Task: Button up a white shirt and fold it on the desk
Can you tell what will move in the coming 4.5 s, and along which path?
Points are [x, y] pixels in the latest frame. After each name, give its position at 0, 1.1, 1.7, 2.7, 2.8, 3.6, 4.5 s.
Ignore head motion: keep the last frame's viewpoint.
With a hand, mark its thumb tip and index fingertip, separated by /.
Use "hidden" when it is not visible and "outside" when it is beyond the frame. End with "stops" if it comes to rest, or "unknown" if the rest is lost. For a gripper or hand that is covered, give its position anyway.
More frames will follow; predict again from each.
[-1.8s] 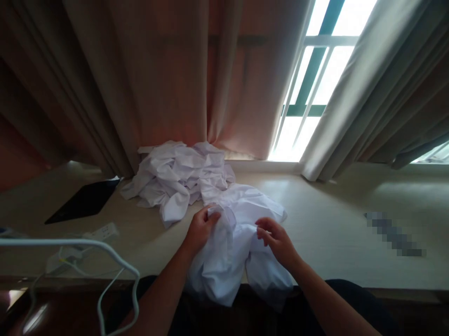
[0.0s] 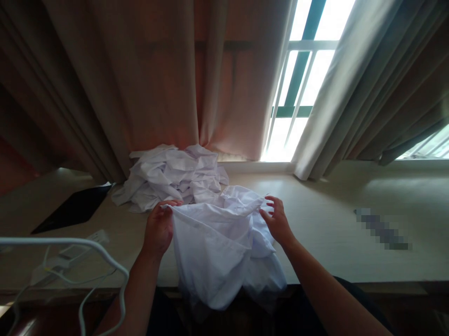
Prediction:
white button-up shirt: [223, 245] [233, 193] [248, 280] [255, 280] [255, 280] [251, 286] [255, 289]
left hand: [172, 208]/[174, 207] outside [174, 179]/[178, 186] [229, 231]/[225, 235] [229, 231]/[225, 234] [227, 235]/[221, 241] [233, 235]/[229, 241]
right hand: [261, 210]/[265, 199] outside [283, 177]/[277, 162] [234, 233]/[230, 230] [234, 234]/[229, 230] [233, 236]/[232, 236] [240, 231]/[238, 230]

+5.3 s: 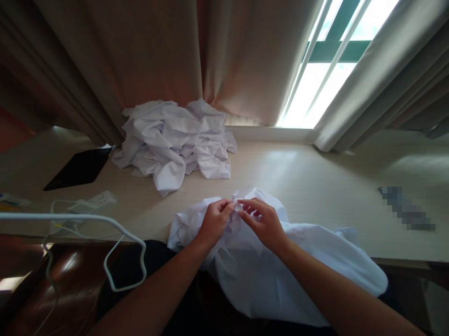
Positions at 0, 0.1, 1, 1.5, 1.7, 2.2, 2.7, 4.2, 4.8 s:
left hand: [236, 202]/[237, 210] [236, 203]/[237, 211] [240, 208]/[238, 216] [238, 209]/[237, 218] [237, 209]/[239, 216] [240, 208]/[240, 214] [239, 210]/[237, 220] [241, 208]/[240, 211] [244, 208]/[243, 206]
right hand: [241, 212]/[239, 204] [242, 210]/[243, 206] [243, 213]/[244, 213] [244, 215]/[242, 215] [244, 216]/[241, 215] [241, 213]/[245, 217] [242, 215]/[245, 220] [243, 213]/[246, 212] [247, 210]/[245, 210]

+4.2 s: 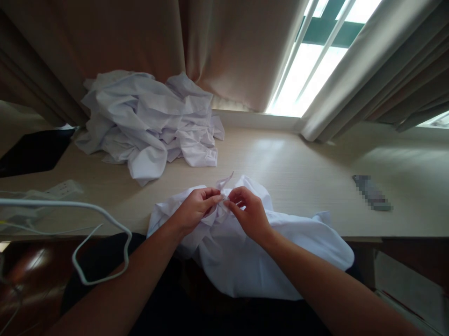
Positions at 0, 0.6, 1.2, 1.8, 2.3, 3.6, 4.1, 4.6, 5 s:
left hand: [224, 196]/[224, 199] [228, 196]/[227, 194] [229, 197]/[228, 198] [225, 196]/[224, 201] [225, 198]/[224, 202] [228, 205]/[228, 205] [229, 209]/[227, 207] [228, 211]/[229, 206] [229, 208]/[232, 206]

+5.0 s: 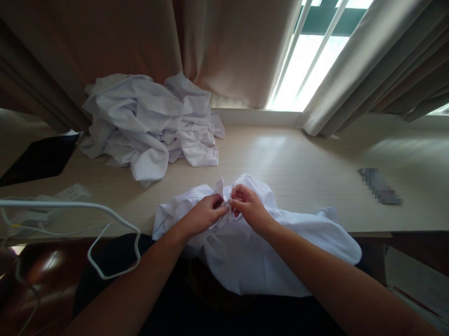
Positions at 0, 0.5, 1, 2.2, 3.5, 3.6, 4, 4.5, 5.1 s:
left hand: [231, 206]/[234, 205] [230, 199]/[233, 203] [229, 201]/[231, 203] [229, 201]/[232, 202] [223, 194]/[225, 196] [223, 194]/[224, 196] [221, 193]/[225, 195] [221, 190]/[222, 196] [222, 190]/[222, 200]
right hand: [229, 202]/[233, 197] [233, 197]/[239, 194] [232, 197]/[237, 195] [231, 197]/[237, 194] [235, 202]/[226, 195] [235, 202]/[226, 194] [235, 201]/[224, 192] [233, 203]/[222, 196] [233, 203]/[221, 196]

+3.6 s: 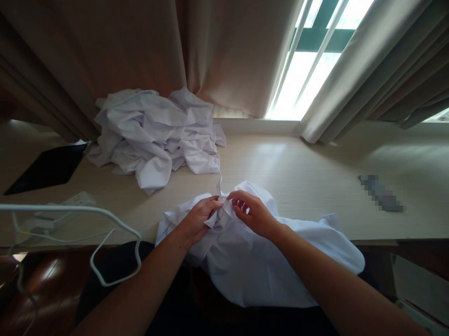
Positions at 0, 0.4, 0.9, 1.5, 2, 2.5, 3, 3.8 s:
white button-up shirt: [255, 254] [255, 253] [254, 254] [253, 254] [252, 255] [251, 255] [250, 255] [239, 240]
right hand: [237, 209]/[228, 202] [236, 208]/[227, 200] [235, 210]/[225, 203] [235, 210]/[223, 203] [234, 211]/[224, 203] [233, 211]/[225, 205] [232, 212]/[224, 204] [225, 198]/[230, 199]

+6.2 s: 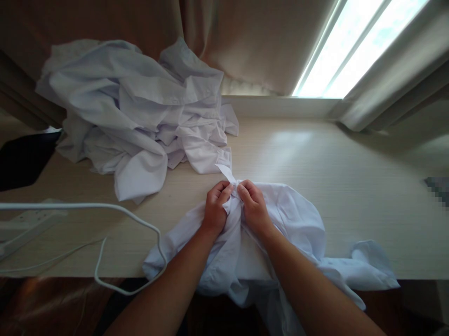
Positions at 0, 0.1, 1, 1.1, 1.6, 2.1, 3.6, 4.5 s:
white button-up shirt: [253, 250] [252, 251] [250, 255] [250, 256] [254, 255] [258, 255] [264, 248] [253, 259]
left hand: [233, 186]/[233, 194] [233, 186]/[232, 194] [230, 188]/[228, 196] [230, 188]/[228, 196] [238, 189]/[240, 197] [239, 194]/[238, 201] [230, 180]/[221, 174] [226, 189]/[224, 183]
right hand: [240, 185]/[240, 195] [240, 185]/[239, 195] [235, 189]/[235, 198] [235, 189]/[235, 198] [243, 185]/[242, 187] [248, 182]/[248, 186] [266, 181]/[271, 192] [243, 193]/[243, 199]

